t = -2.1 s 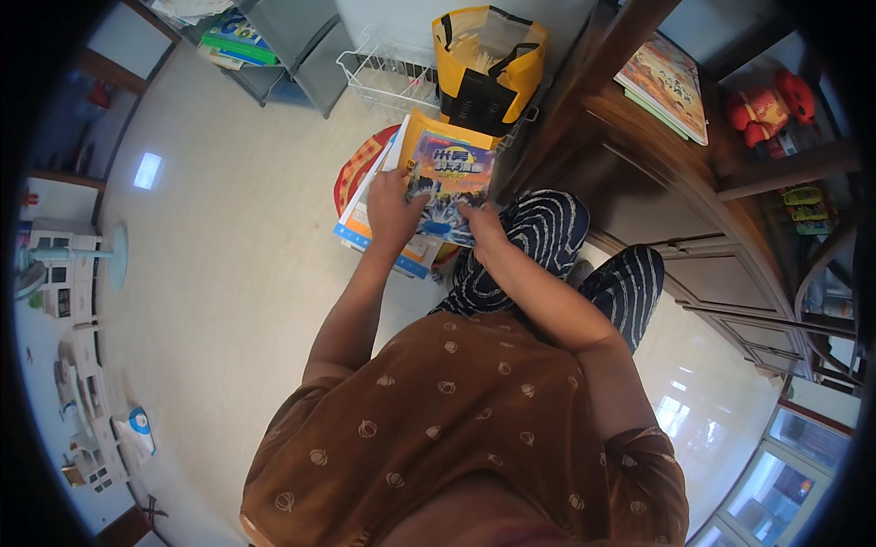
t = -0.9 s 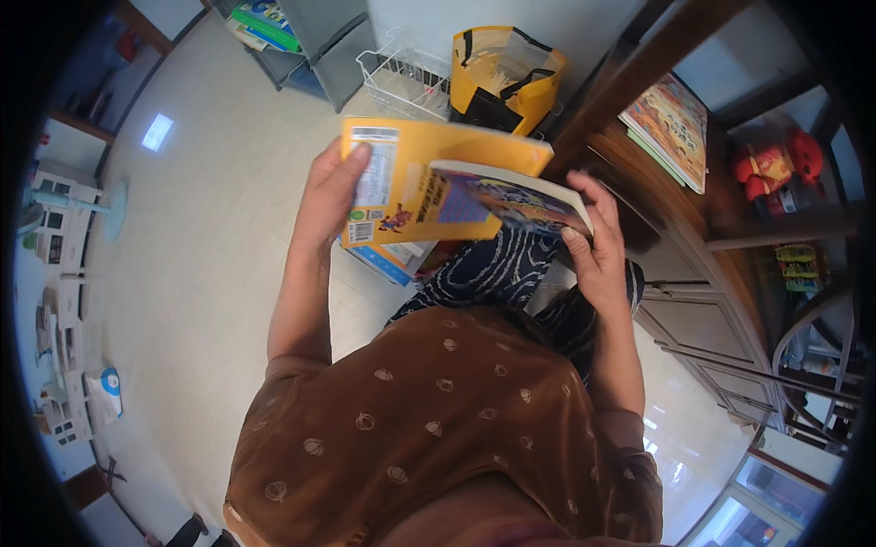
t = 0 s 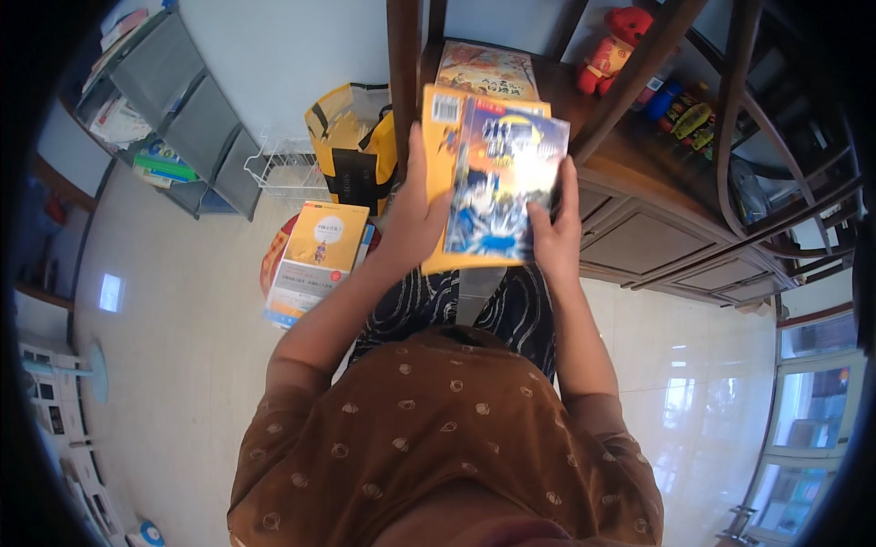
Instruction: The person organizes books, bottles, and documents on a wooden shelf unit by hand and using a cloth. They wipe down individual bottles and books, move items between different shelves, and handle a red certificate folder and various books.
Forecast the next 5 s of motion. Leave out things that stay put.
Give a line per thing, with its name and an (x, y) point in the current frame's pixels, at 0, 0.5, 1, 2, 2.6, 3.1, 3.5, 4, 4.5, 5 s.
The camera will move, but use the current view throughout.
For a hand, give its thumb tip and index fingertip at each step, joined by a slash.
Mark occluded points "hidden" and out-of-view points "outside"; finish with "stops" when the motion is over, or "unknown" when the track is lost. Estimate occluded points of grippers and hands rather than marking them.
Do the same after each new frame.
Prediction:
purple comic book and yellow book: (495, 182) (488, 78) (489, 82) (490, 110) stops
yellow and white storybooks: (320, 257) (320, 257) (320, 257) (320, 259) (329, 263) (298, 241) (307, 257) (472, 149) (505, 53) (499, 81)
left hand: (449, 194)/(415, 130) (473, 82)/(443, 51) (497, 121)/(457, 66) (311, 274)/(288, 260) (319, 284)/(304, 280) (283, 272)/(272, 250) (303, 289)/(289, 270) (424, 200)/(405, 152) (476, 62)/(448, 40) (490, 94)/(476, 68)
right hand: (532, 204)/(563, 161) (514, 82)/(537, 63) (511, 85)/(519, 72) (348, 264)/(346, 263) (351, 268)/(348, 262) (335, 260)/(329, 232) (347, 274)/(345, 242) (501, 202)/(510, 173) (541, 79)/(552, 60) (537, 83)/(554, 76)

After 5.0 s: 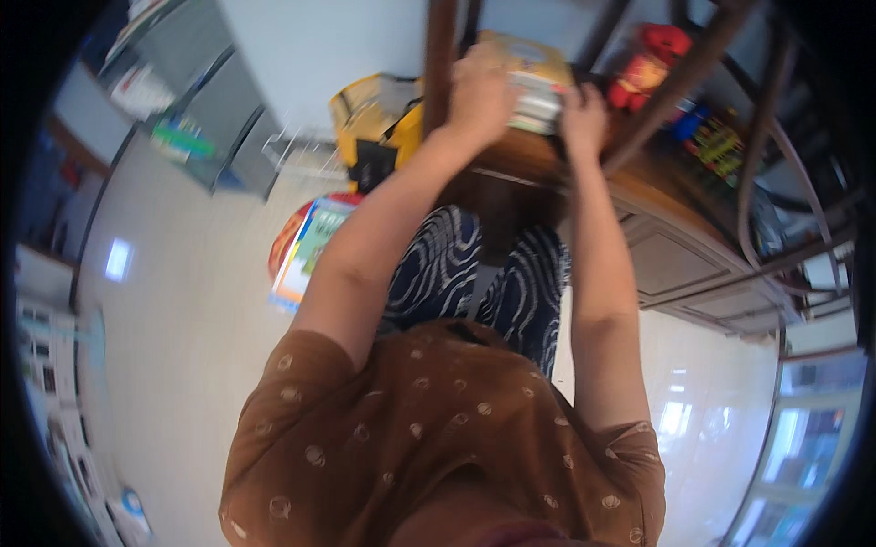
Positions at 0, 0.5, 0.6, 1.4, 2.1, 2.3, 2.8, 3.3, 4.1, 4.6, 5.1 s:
yellow and white storybooks: (527, 82) (515, 107) stops
green storybook and blue books: (315, 246) (338, 246) (328, 261) (335, 252) (321, 237) (416, 219) (544, 60) (515, 65) (524, 71) stops
white calligraphy workbooks with blue edges: hidden hidden hidden hidden (305, 264) (305, 264) (305, 264) (305, 264) (320, 260) (326, 260) (333, 261)
left hand: (517, 93)/(505, 66) (338, 229)/(321, 211) (316, 257)/(296, 248) (314, 264)/(299, 251) (309, 272)/(302, 259) (365, 251)/(350, 221) (505, 48)/(482, 19) (494, 56)/(477, 52) (306, 262)/(286, 250) stops
right hand: (566, 88)/(583, 82) (367, 225)/(368, 202) (350, 251)/(352, 241) (360, 255)/(358, 237) (369, 260)/(364, 231) (445, 252)/(447, 228) (582, 83)/(591, 70) (557, 73)/(573, 72) (359, 253)/(358, 250) (357, 261)/(353, 257) (354, 256)/(349, 250)

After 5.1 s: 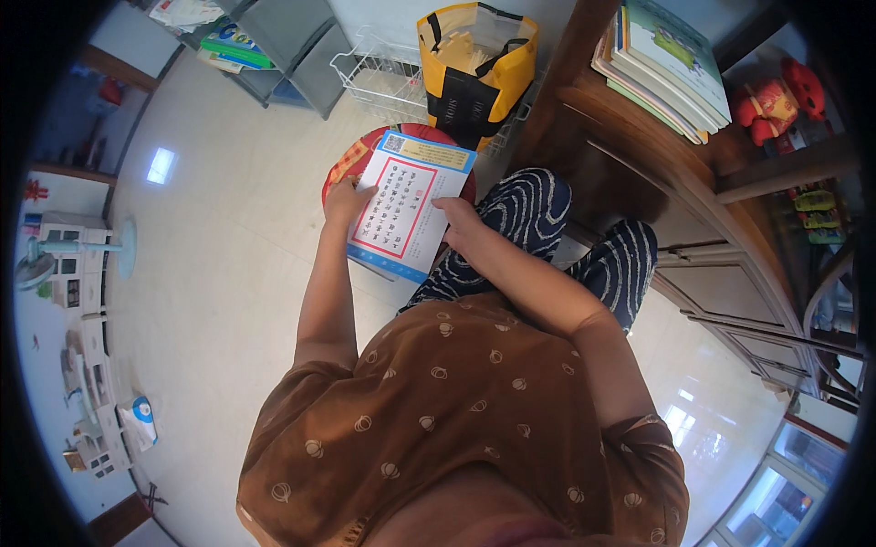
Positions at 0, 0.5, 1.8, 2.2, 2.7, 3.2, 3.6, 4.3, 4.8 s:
white calligraphy workbooks with blue edges: (405, 205) (403, 211) (373, 197) (375, 187) (370, 192) (691, 129) (724, 41) (670, 42) (675, 58)
purple storybook and spiral notebook: hidden hidden (376, 258) (376, 258) (376, 258) (376, 258) (376, 258) (376, 258) (386, 216)
left hand: (373, 191)/(354, 179) (372, 203)/(353, 190) (338, 203)/(335, 185) (350, 213)/(347, 191) (362, 220)/(357, 196) (581, 145)/(572, 53) (654, 9)/outside (661, 49)/(665, 31) (366, 199)/(346, 186)
right hand: (428, 201)/(421, 192) (432, 206)/(429, 195) (405, 216)/(396, 203) (419, 201)/(417, 179) (425, 211)/(420, 197) (670, 197)/(678, 174) (745, 78)/(754, 63) (721, 64)/(731, 57) (422, 196)/(428, 185)

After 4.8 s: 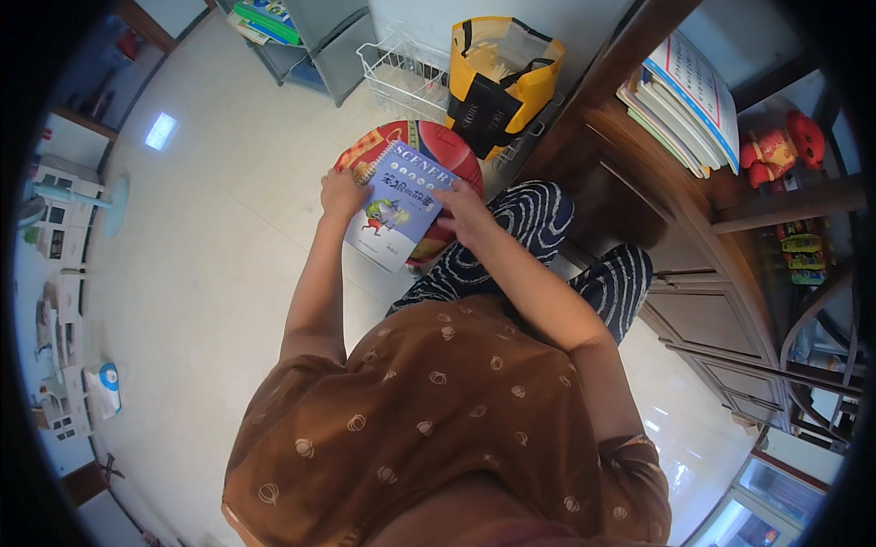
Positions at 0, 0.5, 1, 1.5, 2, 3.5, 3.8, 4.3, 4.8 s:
purple storybook and spiral notebook: (397, 205) (407, 196) (395, 177) (552, 186) (756, 103) (730, 102) (751, 120) stops
red plush dog: (776, 150) (776, 150) (776, 150) (776, 150) (776, 150) (776, 150) (776, 150) (766, 130) (747, 109)
left hand: (375, 187)/(356, 171) (380, 200)/(381, 178) (384, 212)/(379, 186) (477, 197)/(479, 168) (700, 60)/(693, 17) (677, 84)/(676, 60) (674, 76)/(672, 54) (665, 73)/(666, 51) (660, 72)/(663, 52)
right hand: (434, 192)/(441, 182) (442, 195)/(442, 181) (441, 197)/(437, 172) (564, 232)/(578, 201) (748, 131)/(761, 126) (708, 138)/(728, 129) (761, 240)/(776, 234) (758, 148)/(773, 158) (743, 131)/(745, 132)

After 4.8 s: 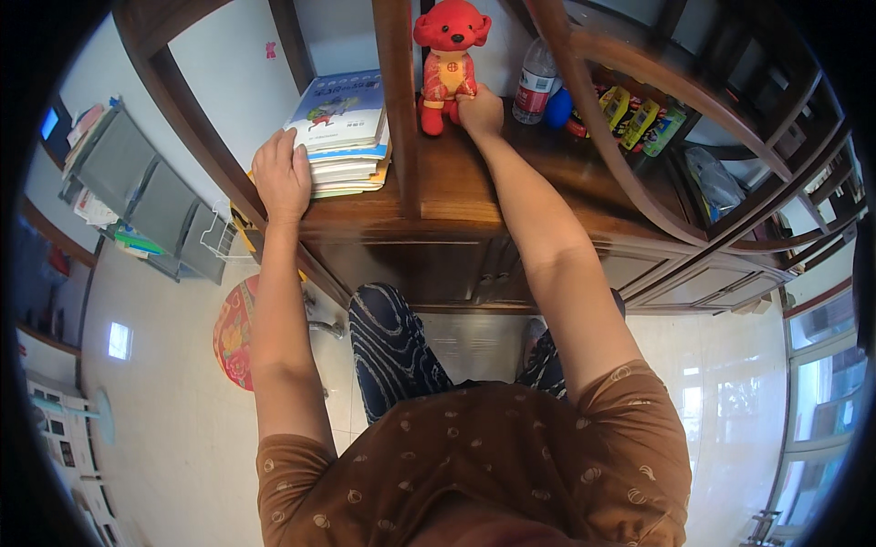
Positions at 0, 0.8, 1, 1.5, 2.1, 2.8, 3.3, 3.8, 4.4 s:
clear water bottle with red label: (534, 83) (534, 83) (534, 83) (548, 87) (500, 79) (505, 78) (557, 94) stops
blue toy bowling pin: (558, 108) (558, 108) (558, 108) (558, 108) (558, 108) (558, 108) (565, 107) (569, 163) (558, 186)
left hand: (299, 148)/(293, 131) (461, 209)/(461, 176) (510, 153)/(510, 126) (546, 112)/(532, 92) (524, 103)/(503, 86) (510, 92)/(484, 70) (546, 122)/(533, 85) (578, 174)/(552, 145) (558, 202)/(537, 168)
right hand: (459, 92)/(468, 90) (500, 168)/(504, 145) (534, 177)/(535, 163) (623, 104)/(615, 94) (539, 77)/(536, 63) (516, 71)/(511, 67) (559, 81)/(564, 63) (648, 124)/(644, 114) (616, 237)/(621, 222)

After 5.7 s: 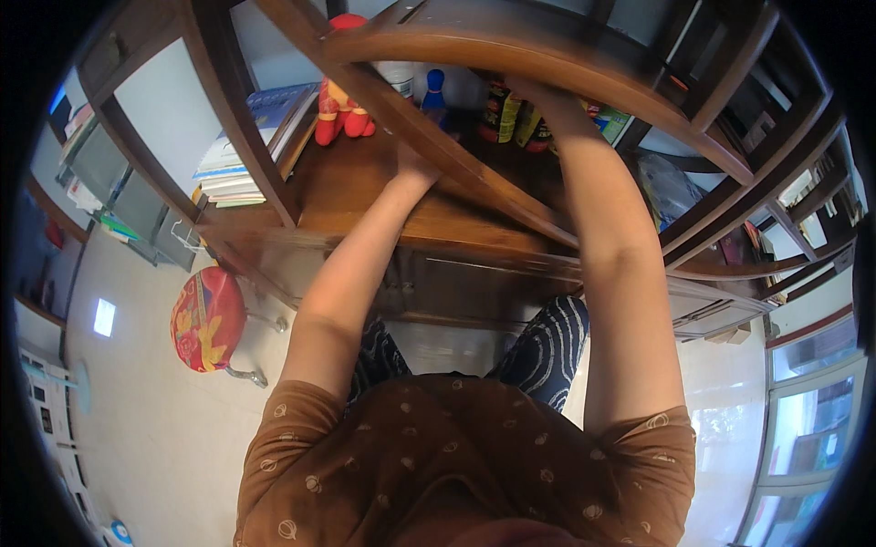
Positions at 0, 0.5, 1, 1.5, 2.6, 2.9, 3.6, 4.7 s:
iced tea bottle with yellow label: (501, 112) (474, 139) (368, 189) (377, 152) (406, 253) (439, 288) (456, 278) (530, 125)
left hand: (457, 133)/(446, 107) (474, 171)/(455, 139) (380, 207)/(370, 183) (376, 164)/(373, 147) (390, 270)/(410, 249) (415, 273)/(439, 254) (419, 263)/(468, 249) (485, 292)/(483, 255)
right hand: (511, 56)/(516, 45) (482, 90)/(482, 77) (417, 216)/(419, 188) (366, 205)/(380, 142) (387, 346)/(386, 281) (419, 346)/(419, 280) (478, 340)/(513, 268) (547, 103)/(541, 102)

